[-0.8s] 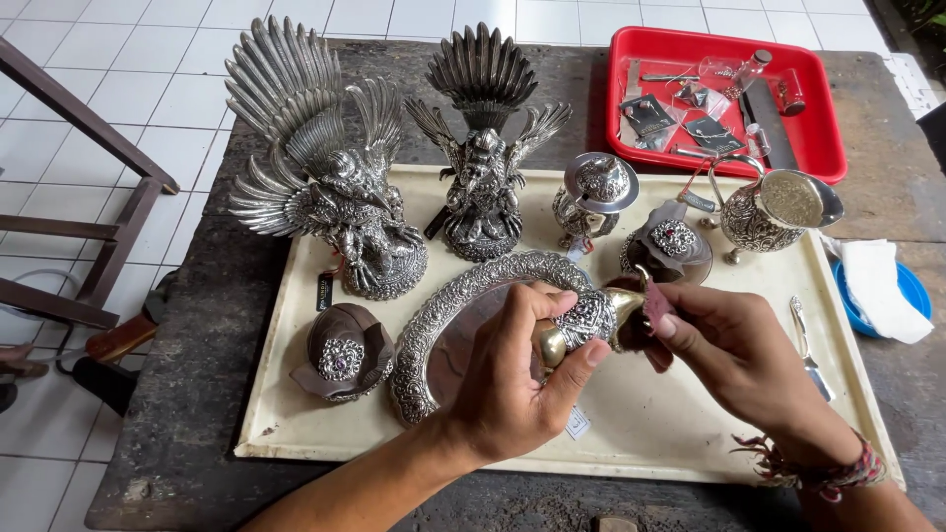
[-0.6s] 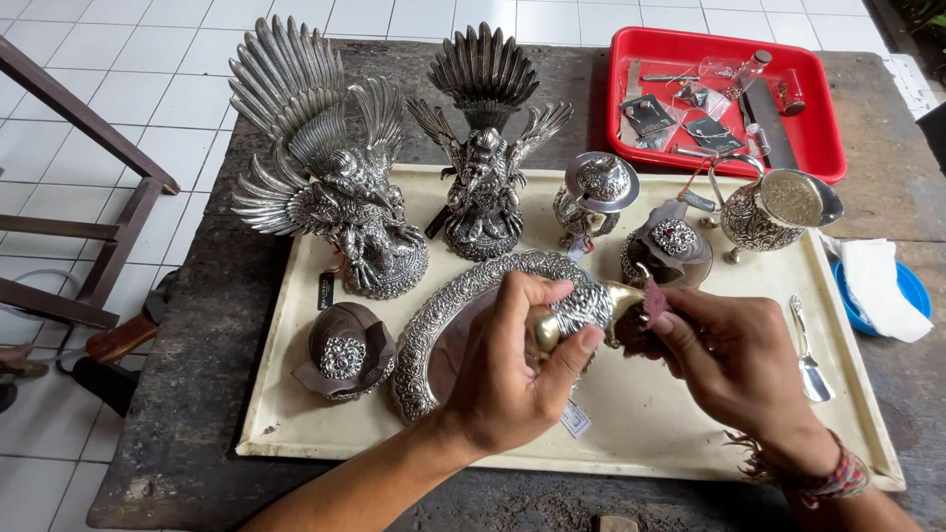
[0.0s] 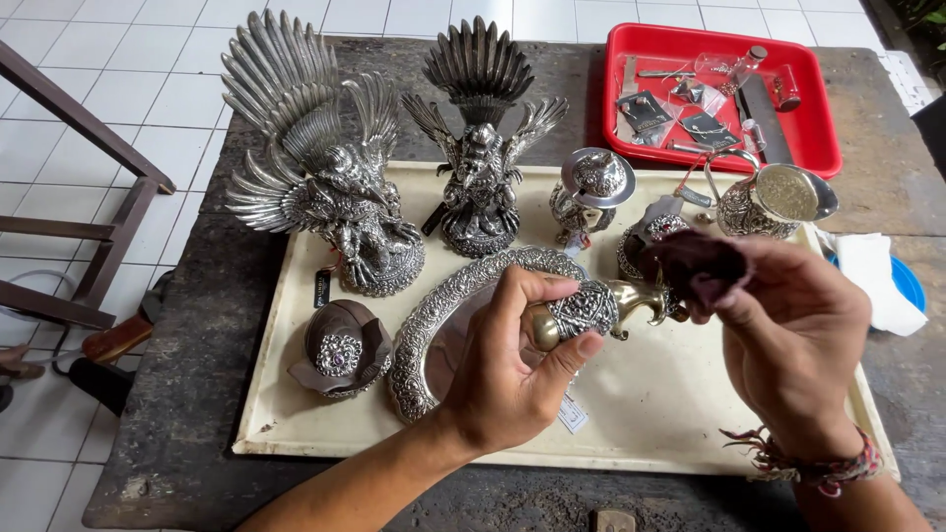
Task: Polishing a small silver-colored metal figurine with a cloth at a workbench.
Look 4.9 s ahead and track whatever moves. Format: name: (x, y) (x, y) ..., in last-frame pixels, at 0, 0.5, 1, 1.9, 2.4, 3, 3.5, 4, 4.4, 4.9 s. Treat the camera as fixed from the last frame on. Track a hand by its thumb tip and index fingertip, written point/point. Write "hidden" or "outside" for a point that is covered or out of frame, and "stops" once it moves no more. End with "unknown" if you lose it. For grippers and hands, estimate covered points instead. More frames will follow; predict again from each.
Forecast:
ornate silver cow figurine: (588, 310) (591, 326) (592, 340) (602, 353) (603, 357) (593, 347) stops
maroon polishing cloth: (699, 267) (670, 309) (743, 282) (693, 294) (704, 294) (670, 289) (659, 318) (669, 345) (669, 337) (659, 342)
left hand: (594, 340)/(567, 299) (609, 361)/(585, 302) (617, 368)/(605, 309) (618, 376)/(609, 323) (627, 394)/(617, 335) (615, 374)/(605, 320) (617, 377)/(605, 320) (617, 388)/(610, 332) stops
right hand: (722, 298)/(726, 258) (686, 342)/(685, 334) (757, 296)/(755, 291) (673, 304)/(699, 301) (695, 302)/(718, 292) (688, 301)/(683, 289) (681, 324)/(670, 310) (679, 341)/(665, 332) (683, 328)/(668, 332) (673, 325)/(669, 340)

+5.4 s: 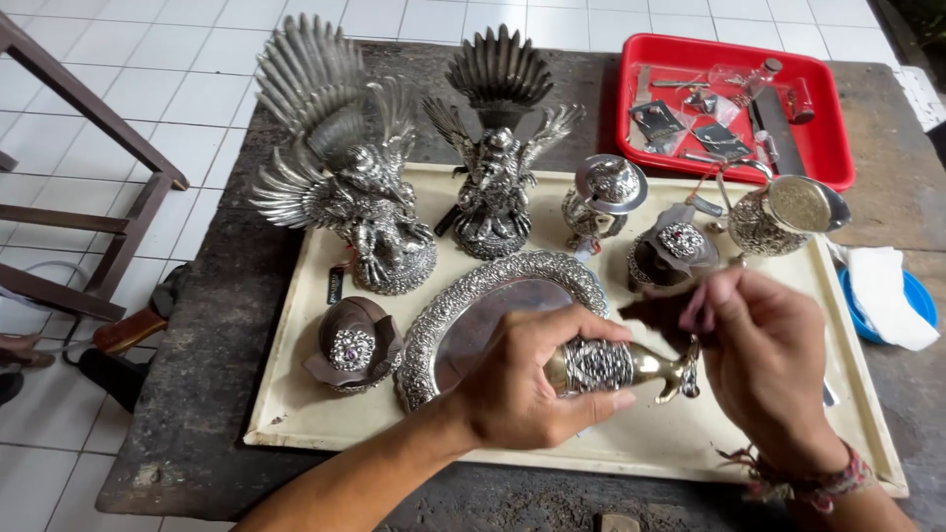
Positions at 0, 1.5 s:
ornate silver cow figurine: (608, 365) (594, 344)
maroon polishing cloth: (674, 312) (648, 323)
left hand: (628, 398)/(622, 338) (616, 374)/(609, 323)
right hand: (714, 291)/(709, 324) (661, 388)/(663, 363)

